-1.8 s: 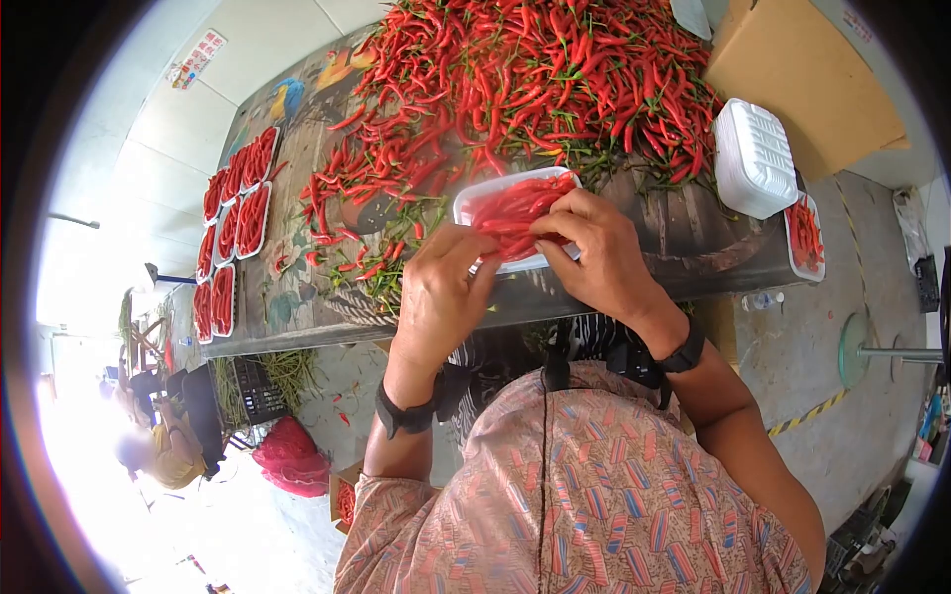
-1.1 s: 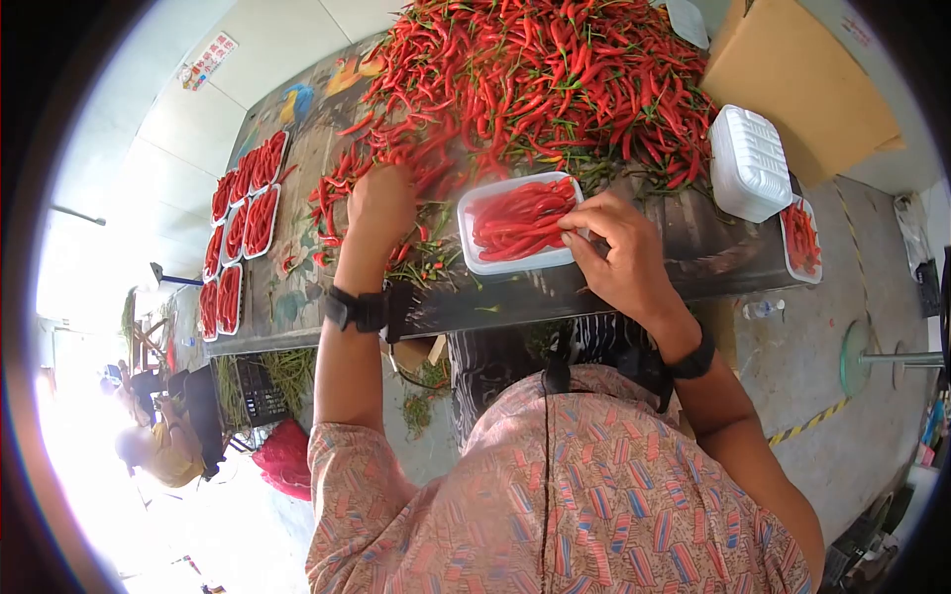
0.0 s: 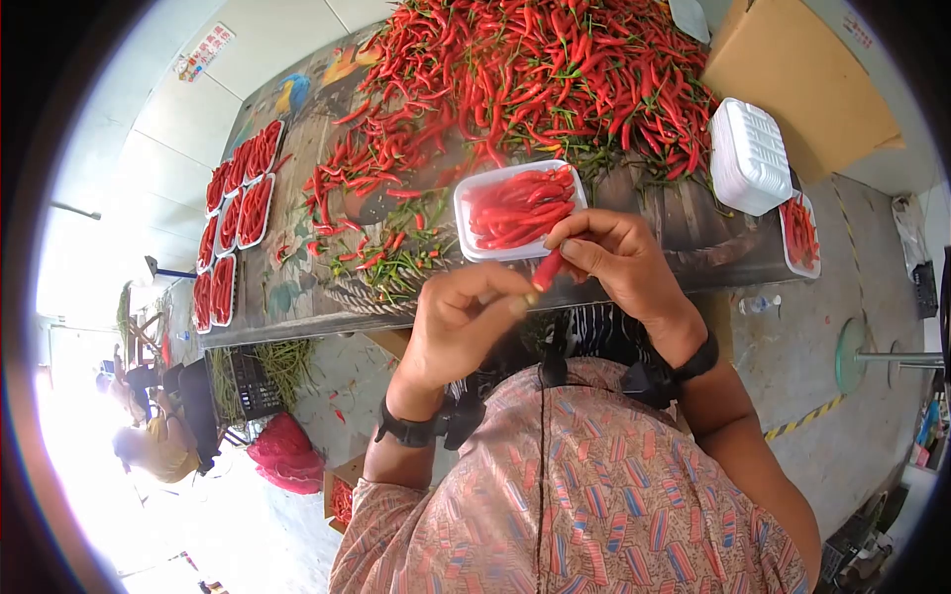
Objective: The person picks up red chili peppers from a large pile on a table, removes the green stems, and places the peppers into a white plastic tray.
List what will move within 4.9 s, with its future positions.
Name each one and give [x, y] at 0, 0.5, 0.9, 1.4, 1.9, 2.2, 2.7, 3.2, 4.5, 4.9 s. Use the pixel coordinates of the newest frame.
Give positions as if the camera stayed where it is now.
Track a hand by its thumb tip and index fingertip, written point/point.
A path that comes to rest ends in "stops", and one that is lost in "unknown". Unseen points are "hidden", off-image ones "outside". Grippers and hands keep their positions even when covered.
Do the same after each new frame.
red chili pepper: [548, 269] [526, 243] [519, 205] [511, 207] hidden hidden hidden hidden hidden hidden
red chili pepper: hidden hidden hidden hidden hidden hidden [367, 191] [497, 240] [522, 197] [522, 198]
left hand: [521, 296]/[530, 293] [511, 264]/[508, 240] [474, 209]/[470, 190] [472, 212]/[476, 190] [471, 206]/[476, 187] [353, 179]/[355, 167] [365, 195]/[367, 177] [477, 234]/[481, 215] [493, 203]/[501, 185] [495, 202]/[501, 191]
right hand: [559, 244]/[544, 240] [543, 250]/[531, 228] [573, 231]/[567, 206] [549, 218]/[540, 194] [534, 217]/[524, 200] [568, 213]/[560, 194] [575, 224]/[568, 207] [516, 253]/[504, 241] [552, 194]/[549, 187] [549, 194]/[544, 190]

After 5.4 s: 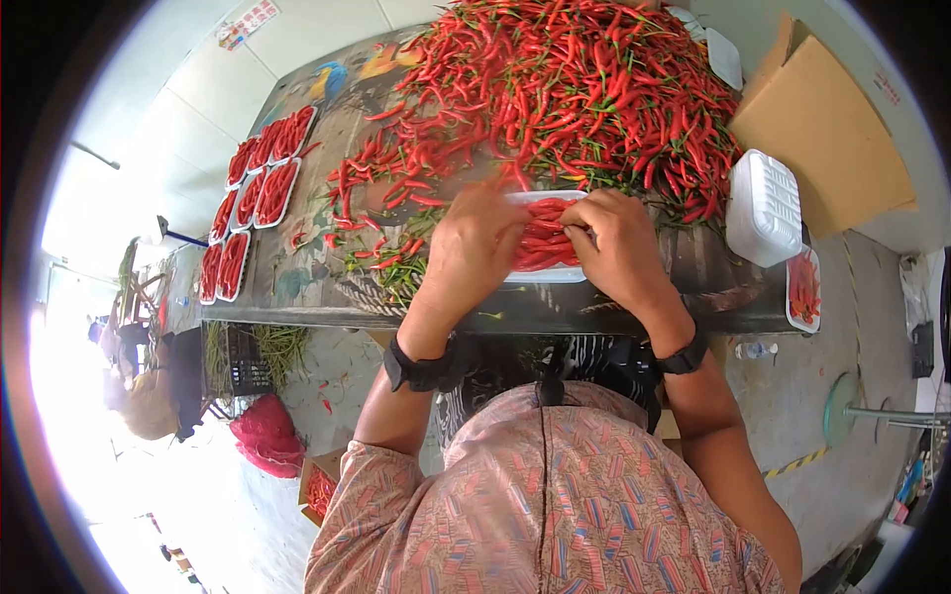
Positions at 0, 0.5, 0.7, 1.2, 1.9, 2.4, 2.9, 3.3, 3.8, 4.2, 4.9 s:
red chili pepper: hidden hidden hidden [375, 246] [496, 296] [464, 261] [488, 260] [532, 206] [538, 206] [532, 210] hidden
left hand: [515, 224]/[521, 214] [425, 171]/[424, 165] [392, 187]/[388, 181] [399, 235]/[396, 227] [504, 301]/[498, 279] [474, 261]/[487, 254] [504, 271]/[499, 264] [489, 212]/[490, 198] [493, 207]/[506, 192] [497, 212]/[513, 197] [495, 219]/[504, 205]
right hand: [571, 228]/[569, 220] [588, 224]/[587, 217] [592, 234]/[591, 227] [551, 256]/[548, 241] [533, 297]/[528, 286] [522, 362]/[526, 348] [547, 288]/[544, 268] [579, 225]/[571, 201] [580, 216]/[570, 202] [563, 224]/[560, 217] [557, 228]/[552, 217]

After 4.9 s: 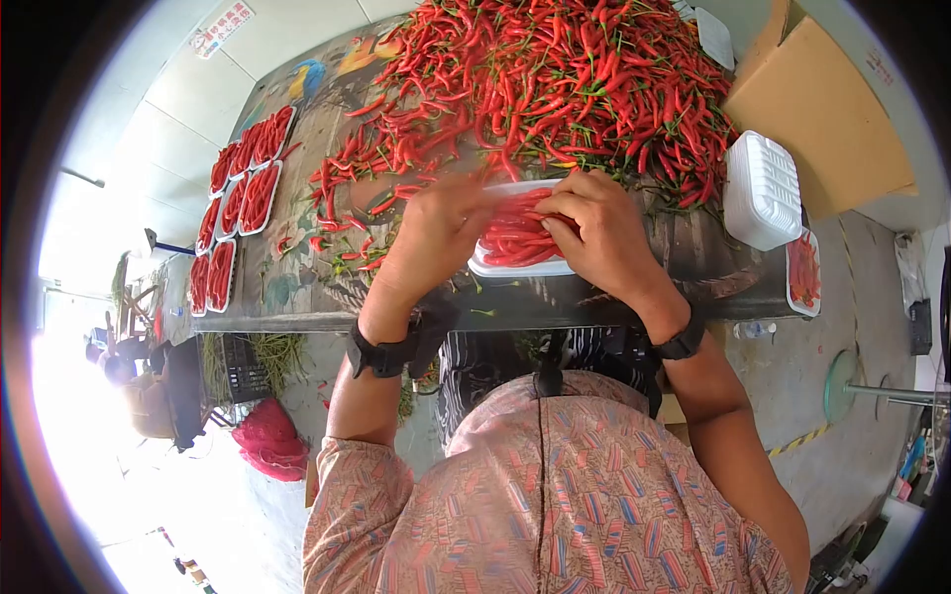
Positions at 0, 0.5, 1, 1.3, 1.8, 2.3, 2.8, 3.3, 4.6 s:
red chili pepper: hidden hidden hidden [545, 233] [555, 237] [567, 238] [584, 232] [537, 215] [527, 200]
left hand: [484, 213]/[493, 198] [338, 190]/[332, 185] [371, 188]/[368, 174] [527, 250]/[532, 244] [531, 264]/[534, 259] [530, 267]/[537, 269] [537, 291]/[542, 295] [525, 223]/[525, 208] [504, 230]/[507, 205]
right hand: [549, 219]/[544, 209] [586, 216]/[584, 207] [584, 234]/[578, 217] [543, 245]/[529, 230] [557, 243]/[548, 231] [571, 242]/[557, 226] [587, 234]/[566, 228] [565, 221]/[548, 201] [553, 200]/[547, 195]

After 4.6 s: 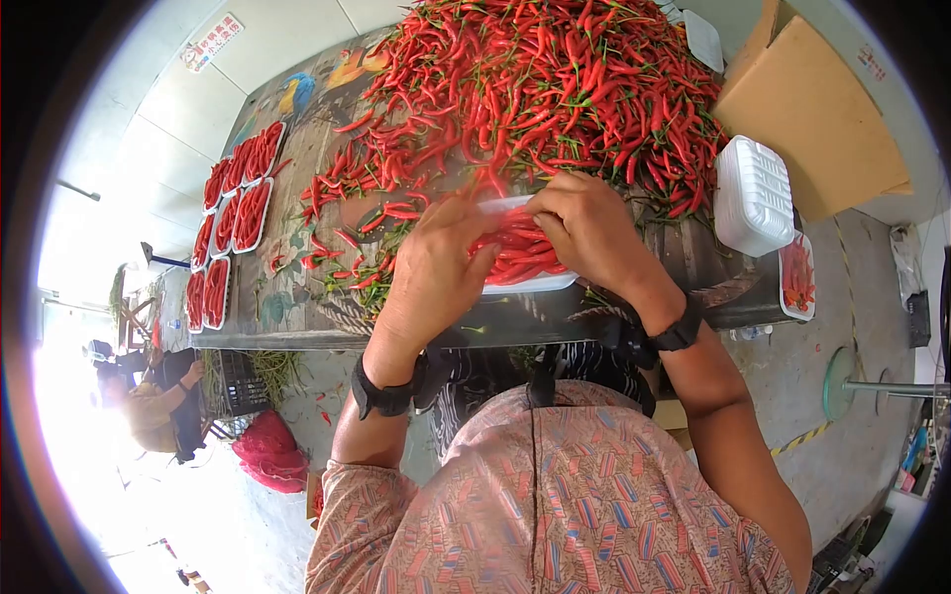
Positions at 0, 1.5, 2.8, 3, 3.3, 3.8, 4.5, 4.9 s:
red chili pepper: hidden hidden hidden hidden [538, 356] [498, 322] [492, 309] [481, 307]
left hand: [491, 248]/[494, 223] [393, 218]/[394, 200] [501, 334]/[488, 323] [517, 357]/[505, 346] [522, 379]/[520, 361] [460, 323]/[463, 299] [457, 310]/[466, 302] [455, 315]/[456, 315]
right hand: [539, 216]/[533, 211] [538, 226]/[533, 208] [511, 331]/[508, 313] [523, 351]/[529, 341] [547, 353]/[540, 361] [509, 338]/[505, 310] [524, 307]/[514, 294] [518, 303]/[503, 295]

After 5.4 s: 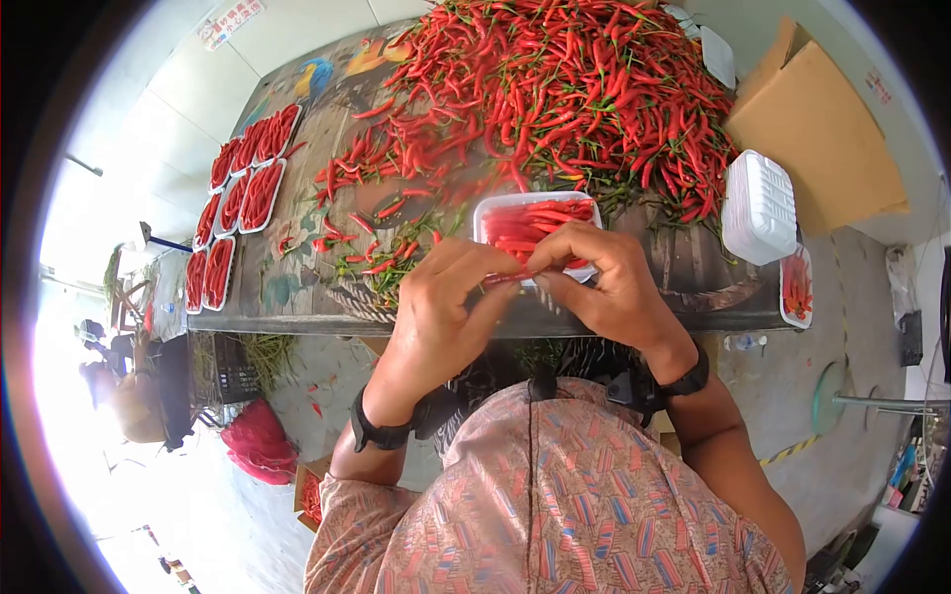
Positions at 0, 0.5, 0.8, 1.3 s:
red chili pepper: [510, 276] [542, 204] [537, 209] [532, 211]
left hand: [504, 281]/[506, 261] [497, 203]/[498, 192] [509, 202]/[507, 197] [507, 203]/[511, 197]
right hand: [544, 279]/[535, 264] [578, 213]/[573, 200] [568, 217]/[559, 200] [558, 217]/[549, 205]

